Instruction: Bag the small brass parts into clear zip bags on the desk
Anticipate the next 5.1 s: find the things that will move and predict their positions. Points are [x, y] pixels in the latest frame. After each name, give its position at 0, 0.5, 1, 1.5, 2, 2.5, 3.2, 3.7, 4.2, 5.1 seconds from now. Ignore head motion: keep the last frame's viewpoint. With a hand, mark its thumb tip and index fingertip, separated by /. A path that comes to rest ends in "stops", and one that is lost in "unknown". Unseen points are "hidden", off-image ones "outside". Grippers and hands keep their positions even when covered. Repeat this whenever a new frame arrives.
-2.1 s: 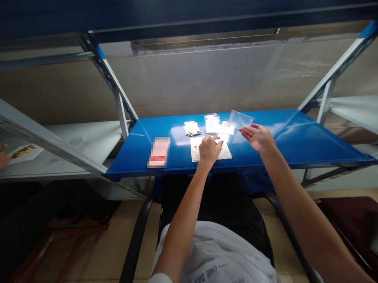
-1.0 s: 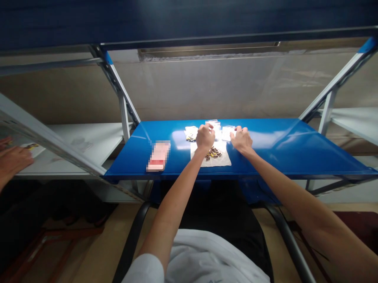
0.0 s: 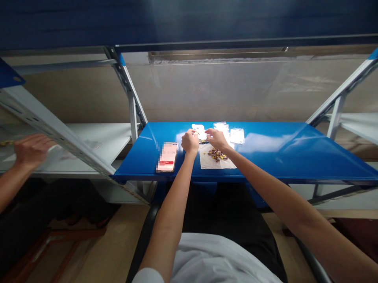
clear zip bag: [200, 134] [209, 145] [214, 154] [217, 155] [222, 155] [226, 155] [233, 154] [230, 151] [230, 153] [228, 140]
left hand: [196, 133]/[196, 132] [205, 149]/[202, 143] [207, 151]/[205, 148] [209, 150]/[207, 146] [228, 153]/[230, 150] [226, 151]/[230, 151] [228, 152]/[234, 151] [230, 150]/[226, 146] [223, 153]/[223, 148] [221, 145]/[223, 146]
right hand: [208, 135]/[204, 133] [217, 139]/[217, 136] [223, 151]/[221, 151] [227, 155]/[231, 157] [227, 150]/[231, 154] [225, 149]/[229, 154] [235, 150]/[236, 155] [242, 147]/[243, 145] [240, 148]/[241, 149] [231, 143]/[231, 142]

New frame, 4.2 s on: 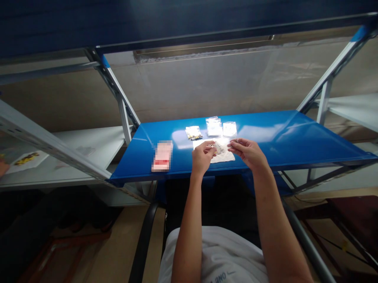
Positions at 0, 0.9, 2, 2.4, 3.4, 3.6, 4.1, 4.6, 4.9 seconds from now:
clear zip bag: [221, 147] [222, 133] [232, 130] [234, 121] [231, 126] stops
clear zip bag: [193, 132] [193, 132] [193, 132] [193, 132] [193, 132] [192, 132] [194, 126] [204, 149] [208, 151]
left hand: [215, 147]/[215, 143] [214, 140]/[216, 140] [227, 130]/[225, 130] [226, 124]/[224, 117] [191, 133]/[188, 130] [190, 136]/[188, 132] [190, 131]/[190, 126] [209, 156]/[207, 151] [203, 151]/[201, 149]
right hand: [231, 141]/[232, 142] [223, 137]/[223, 136] [233, 133]/[238, 132] [238, 128]/[238, 123] [213, 130]/[210, 128] [197, 137]/[193, 134] [198, 127]/[200, 124] [210, 143]/[209, 146] [216, 147]/[217, 150]

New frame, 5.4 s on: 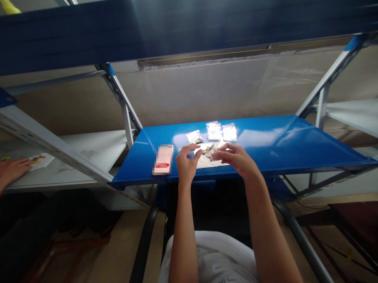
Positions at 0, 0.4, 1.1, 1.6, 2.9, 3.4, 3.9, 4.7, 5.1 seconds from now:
clear zip bag: [210, 151] [210, 153] [211, 154] [212, 154] [215, 146] [206, 137] [199, 142] [200, 142] [213, 136]
left hand: [203, 150]/[203, 148] [215, 153]/[218, 149] [206, 147]/[208, 148] [210, 152]/[214, 151] [212, 153]/[209, 146] [200, 147]/[200, 139] [199, 149]/[200, 143] [201, 150]/[201, 146] [205, 144]/[200, 133]
right hand: [216, 152]/[220, 154] [213, 148]/[217, 152] [209, 149]/[213, 155] [215, 151]/[215, 155] [219, 141]/[221, 137] [209, 135]/[204, 135] [203, 139]/[198, 141] [205, 138]/[200, 138] [220, 132]/[223, 131]

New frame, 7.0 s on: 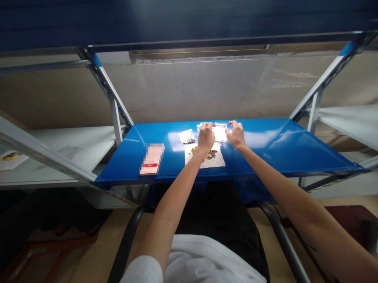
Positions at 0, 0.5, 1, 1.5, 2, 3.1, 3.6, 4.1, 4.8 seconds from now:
clear zip bag: [220, 131] [210, 134] stops
clear zip bag: [187, 137] [186, 136] [184, 131] [199, 156] [200, 157] [200, 156] [202, 154] [200, 157] [205, 155]
left hand: [207, 132]/[215, 127] [186, 138]/[183, 135] [183, 134]/[183, 128] [203, 160]/[201, 153] [198, 154]/[197, 151] [202, 154]/[204, 152] [195, 151]/[199, 150] [201, 155]/[204, 152] [209, 160]/[205, 151]
right hand: [226, 129]/[226, 124] [191, 137]/[186, 134] [188, 134]/[188, 126] [203, 150]/[203, 146] [205, 153]/[207, 154] [200, 151]/[204, 155] [205, 152]/[207, 155] [201, 153]/[204, 157] [210, 151]/[212, 152]

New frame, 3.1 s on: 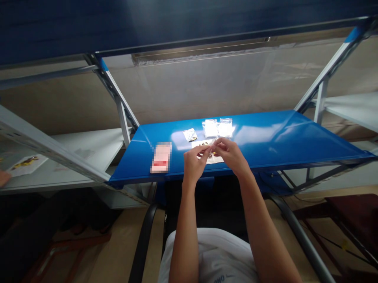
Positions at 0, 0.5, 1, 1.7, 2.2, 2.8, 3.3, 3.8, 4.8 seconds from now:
clear zip bag: [209, 151] [210, 149] [208, 152] [212, 150] [211, 132] [210, 139] [209, 138] [216, 131] [226, 119]
left hand: [212, 148]/[213, 147] [205, 146]/[208, 145] [211, 150]/[212, 146] [218, 155]/[213, 146] [206, 137]/[207, 131] [208, 145]/[210, 141] [209, 145]/[209, 143] [210, 139]/[206, 136] [225, 117]/[221, 109]
right hand: [210, 145]/[214, 149] [214, 146]/[217, 150] [210, 148]/[214, 151] [220, 146]/[221, 147] [217, 128]/[217, 131] [214, 137]/[210, 139] [213, 140]/[210, 136] [221, 128]/[226, 128] [231, 121]/[230, 122]

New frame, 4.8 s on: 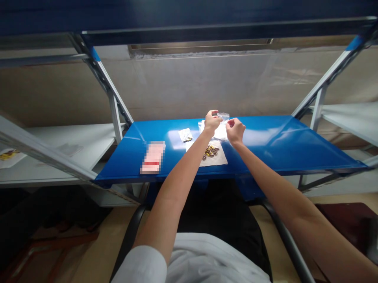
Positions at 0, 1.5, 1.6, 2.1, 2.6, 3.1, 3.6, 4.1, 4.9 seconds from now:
clear zip bag: [222, 122] [219, 131] stops
clear zip bag: [185, 135] [182, 134] [182, 135] [183, 130] [198, 148] [198, 156] [199, 157] [204, 157] [207, 155]
left hand: [222, 120]/[218, 110] [181, 135]/[182, 128] [180, 135]/[181, 127] [183, 129]/[184, 121] [201, 143]/[199, 139] [193, 143]/[195, 145] [204, 147]/[203, 148] [212, 154]/[210, 156] [205, 151]/[206, 154]
right hand: [228, 124]/[226, 124] [187, 138]/[185, 137] [187, 139]/[185, 138] [186, 124]/[186, 130] [202, 143]/[197, 144] [195, 158]/[190, 142] [201, 148]/[198, 149] [207, 151]/[204, 158] [212, 148]/[210, 151]

